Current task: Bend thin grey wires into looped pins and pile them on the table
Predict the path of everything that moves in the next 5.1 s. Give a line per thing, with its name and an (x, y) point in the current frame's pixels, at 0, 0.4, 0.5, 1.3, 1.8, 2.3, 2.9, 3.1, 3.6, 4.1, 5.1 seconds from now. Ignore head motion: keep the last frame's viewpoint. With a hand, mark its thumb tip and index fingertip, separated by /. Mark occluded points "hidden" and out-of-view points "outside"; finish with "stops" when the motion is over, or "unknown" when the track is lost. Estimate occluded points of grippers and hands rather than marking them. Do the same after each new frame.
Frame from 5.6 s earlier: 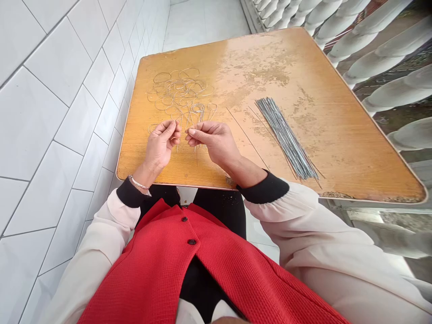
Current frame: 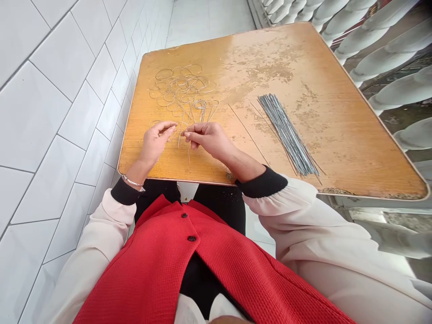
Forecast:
left hand: (175, 126)/(178, 126) (174, 123)/(176, 125) (176, 123)/(176, 126) (182, 125)/(181, 133) (181, 129)/(182, 133) (182, 135)/(180, 143) (182, 120)/(180, 138) (178, 112)/(179, 136) (175, 113)/(178, 130) (177, 127)/(174, 117) (182, 138)/(181, 137)
right hand: (180, 135)/(183, 138) (179, 141)/(181, 137) (179, 139)/(182, 137) (181, 130)/(189, 136) (182, 130)/(184, 136) (190, 133)/(190, 142) (190, 132)/(189, 141) (188, 133)/(188, 142) (180, 132)/(186, 141) (181, 138)/(179, 132) (179, 139)/(179, 134)

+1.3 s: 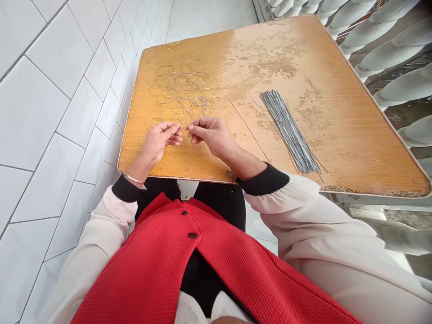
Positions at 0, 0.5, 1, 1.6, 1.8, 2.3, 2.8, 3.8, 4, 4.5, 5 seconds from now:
thin grey wire: (187, 126) (187, 127) (187, 131) (187, 133) stops
left hand: (182, 122)/(181, 130) (181, 126)/(183, 130) (183, 132)/(181, 140) (182, 117)/(180, 135) (179, 109)/(179, 133) (176, 110)/(179, 128) (177, 124)/(174, 114) (182, 135)/(182, 134) stops
right hand: (181, 127)/(189, 133) (182, 128)/(184, 134) (191, 130)/(191, 139) (190, 130)/(189, 139) (189, 130)/(188, 139) (181, 129)/(186, 138) (181, 136)/(179, 130) (179, 136)/(180, 132) (179, 136)/(180, 132) (182, 133)/(188, 137) (180, 133)/(189, 137)

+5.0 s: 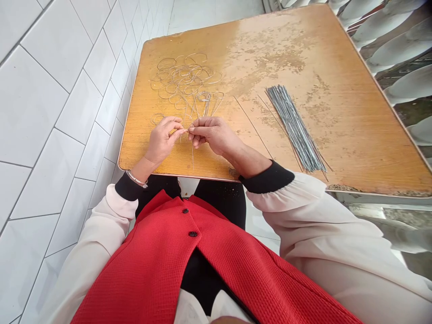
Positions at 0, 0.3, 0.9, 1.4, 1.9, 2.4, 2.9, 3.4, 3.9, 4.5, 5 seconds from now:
thin grey wire: (254, 127) (254, 127) (254, 127) (254, 127) (254, 127) (254, 127) (254, 127) (254, 127) (254, 127) (242, 150) (247, 158)
left hand: (184, 129)/(183, 131) (183, 130)/(181, 131) (185, 129)/(183, 130) (184, 131)/(184, 129) (180, 132)/(184, 111) (179, 129)/(184, 113) (175, 128)/(178, 116) (171, 154)/(179, 149) (185, 171)/(192, 168) (184, 174)/(192, 171) (233, 145)/(232, 148)
right hand: (182, 129)/(191, 134) (180, 129)/(188, 133) (179, 132)/(187, 130) (180, 132)/(186, 129) (180, 135)/(184, 126) (182, 136)/(183, 122) (196, 128)/(194, 128) (320, 100)/(304, 96) (261, 127)/(269, 130) (260, 152)/(257, 154) (259, 161)/(257, 167)

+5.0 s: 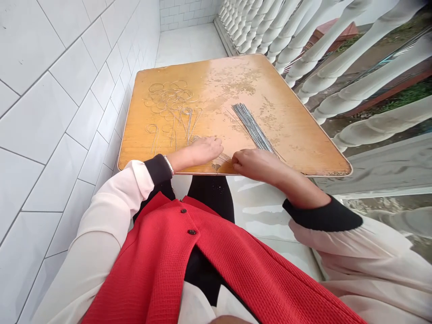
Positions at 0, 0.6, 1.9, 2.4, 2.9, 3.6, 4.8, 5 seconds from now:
thin grey wire: (226, 156) (223, 173) (174, 115) (176, 112) (175, 113) (176, 111) (178, 117) (179, 118)
left hand: (215, 148)/(215, 151) (211, 168)/(207, 170) (159, 119)/(152, 125) (162, 114)/(159, 120) (168, 115)/(167, 120) (167, 114)/(167, 119) (169, 144)/(170, 137) (168, 142)/(166, 138)
right hand: (237, 161)/(236, 166) (234, 173)/(229, 173) (191, 127)/(192, 132) (187, 129)/(187, 130) (178, 125)/(179, 127) (179, 113)/(180, 122) (180, 124)/(180, 128) (179, 125)/(180, 129)

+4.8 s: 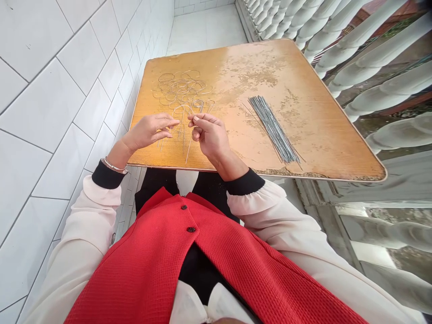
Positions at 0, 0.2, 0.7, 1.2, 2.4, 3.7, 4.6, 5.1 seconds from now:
thin grey wire: (188, 108) (189, 109) (190, 111) (192, 109) (193, 114) (187, 122) (191, 120) (192, 120)
left hand: (176, 137)/(178, 129) (176, 135)/(174, 131) (183, 128)/(171, 137) (176, 127)/(178, 122) (187, 138)/(189, 133) (180, 123)/(177, 132) (180, 121)/(178, 129) (180, 119)/(178, 127)
right hand: (189, 117)/(190, 120) (188, 117)/(189, 122) (190, 116)/(191, 119) (194, 118)/(193, 119) (194, 116)/(191, 120) (186, 124)/(186, 129) (192, 124)/(188, 131) (182, 142)/(185, 140)

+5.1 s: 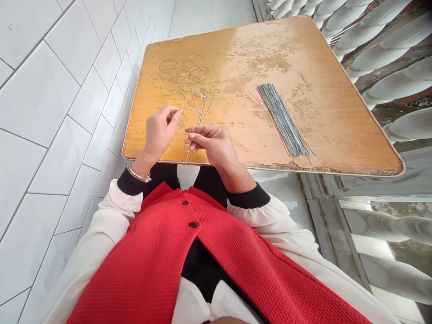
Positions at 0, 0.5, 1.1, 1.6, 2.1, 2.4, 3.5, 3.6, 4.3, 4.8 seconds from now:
thin grey wire: (194, 112) (194, 114) (191, 127) (192, 128) (192, 118) (195, 112) (191, 122) (191, 125) (197, 111) (197, 113)
left hand: (181, 110)/(179, 119) (183, 118)/(180, 127) (184, 114)/(184, 127) (184, 113)/(187, 129) (182, 111)/(182, 132) (178, 112)/(184, 128) (188, 126)/(185, 130) stops
right hand: (183, 135)/(186, 133) (186, 131)/(187, 133) (191, 127)/(190, 132) (190, 125)/(193, 134) (189, 125)/(192, 135) (191, 124)/(193, 133) (186, 129)/(189, 132) (186, 129)/(192, 133) (188, 127)/(192, 130) (190, 125)/(195, 131)

